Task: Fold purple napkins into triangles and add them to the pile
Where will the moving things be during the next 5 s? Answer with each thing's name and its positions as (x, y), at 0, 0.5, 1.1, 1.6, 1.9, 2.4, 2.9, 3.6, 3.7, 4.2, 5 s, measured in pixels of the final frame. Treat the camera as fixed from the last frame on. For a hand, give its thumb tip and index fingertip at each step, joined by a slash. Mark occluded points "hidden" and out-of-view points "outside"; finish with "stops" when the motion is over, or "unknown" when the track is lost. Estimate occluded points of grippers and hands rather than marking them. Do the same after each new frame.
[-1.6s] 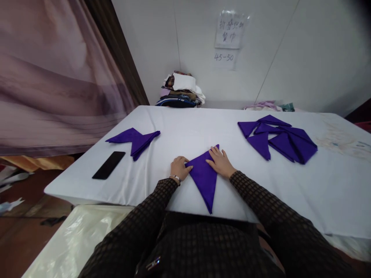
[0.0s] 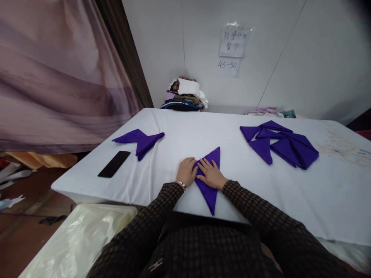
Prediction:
purple cloth napkin: (209, 175) (209, 175) (209, 175) (209, 175) (209, 175) (209, 173) (209, 166) stops
left hand: (196, 168)/(198, 161) (206, 179)/(199, 165) (205, 179)/(198, 164) (205, 179)/(198, 164) (205, 179)/(198, 164) (201, 176)/(198, 164) (198, 169)/(199, 169) (196, 166)/(194, 167) (195, 166)/(193, 167) (194, 165)/(193, 168) (192, 164)/(191, 167)
right hand: (197, 176)/(197, 164) (206, 163)/(203, 155) (208, 160)/(208, 152) (224, 160)/(215, 153) (220, 169)/(211, 163) (212, 202)/(202, 198) (215, 162)/(211, 164) (215, 152)/(216, 151) (215, 151)/(216, 151) (216, 149)/(218, 151) (218, 149)/(219, 147)

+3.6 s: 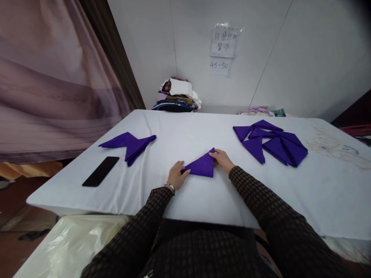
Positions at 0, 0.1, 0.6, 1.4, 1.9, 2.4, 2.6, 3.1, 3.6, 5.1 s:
left hand: (189, 169)/(187, 170) (189, 169)/(187, 170) (187, 168)/(187, 172) (186, 167)/(185, 170) (186, 166)/(184, 170) (185, 166)/(185, 170) (184, 166)/(185, 171) (182, 166)/(183, 170) (180, 165)/(179, 169) (209, 176)/(207, 165)
right hand: (209, 153)/(210, 153) (209, 153)/(210, 152) (209, 151)/(212, 153) (212, 151)/(212, 148) (213, 151)/(212, 147) (212, 152)/(212, 148) (212, 152)/(212, 151) (213, 155)/(211, 156) (213, 156)/(213, 158) (217, 152)/(216, 155)

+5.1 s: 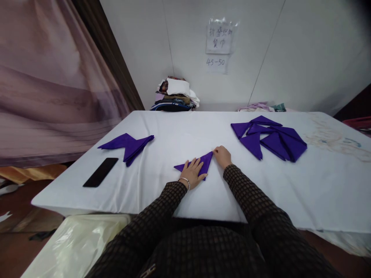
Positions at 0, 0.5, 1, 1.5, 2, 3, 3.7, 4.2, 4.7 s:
left hand: (206, 174)/(204, 163) (203, 174)/(204, 162) (206, 174)/(203, 162) (196, 173)/(190, 162) (182, 169)/(172, 161) (199, 170)/(194, 160) (196, 167)/(192, 158) (191, 162)/(182, 153) (191, 166)/(186, 157)
right hand: (214, 150)/(213, 153) (189, 171)/(189, 160) (198, 161)/(199, 154) (198, 163)/(200, 154) (197, 162)/(199, 153) (201, 158)/(204, 150) stops

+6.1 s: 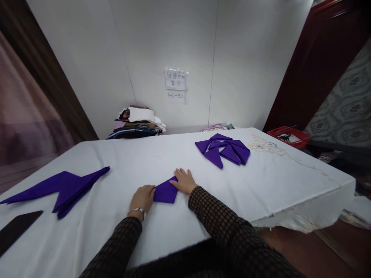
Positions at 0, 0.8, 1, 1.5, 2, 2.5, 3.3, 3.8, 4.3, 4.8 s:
left hand: (155, 189)/(157, 187) (172, 200)/(169, 188) stops
right hand: (170, 180)/(173, 172) (172, 184)/(173, 175) (168, 185)/(170, 173) (169, 190)/(168, 182) (185, 170)/(185, 168) (179, 173)/(181, 178) (181, 174)/(183, 176) (184, 171)/(181, 172) (183, 174)/(181, 177) (186, 169)/(184, 171)

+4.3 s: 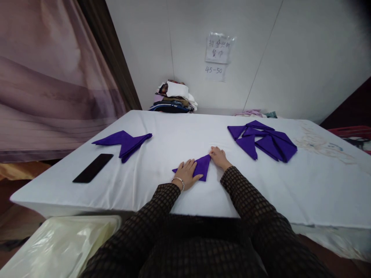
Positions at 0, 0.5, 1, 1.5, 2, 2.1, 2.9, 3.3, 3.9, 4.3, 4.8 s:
right hand: (211, 154)/(209, 156) (215, 149)/(212, 150) (193, 174)/(190, 162) (201, 162)/(199, 155) unknown

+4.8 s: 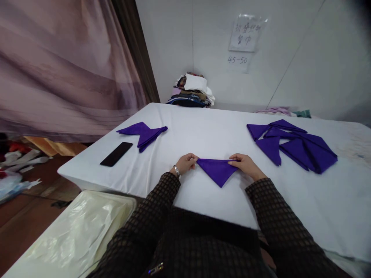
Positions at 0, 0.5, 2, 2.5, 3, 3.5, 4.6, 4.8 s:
left hand: (199, 159)/(198, 161) (202, 160)/(198, 163) (199, 166)/(199, 165) (198, 166)/(197, 168) (196, 167)/(196, 170) (197, 164)/(203, 159) (219, 179)/(217, 165) (219, 179)/(218, 164)
right hand: (229, 163)/(229, 160) (229, 162)/(229, 160) (232, 160)/(231, 157) (232, 160)/(231, 156) (231, 160)/(229, 155) (231, 159)/(228, 154) (228, 154)/(227, 148) (211, 169)/(210, 159)

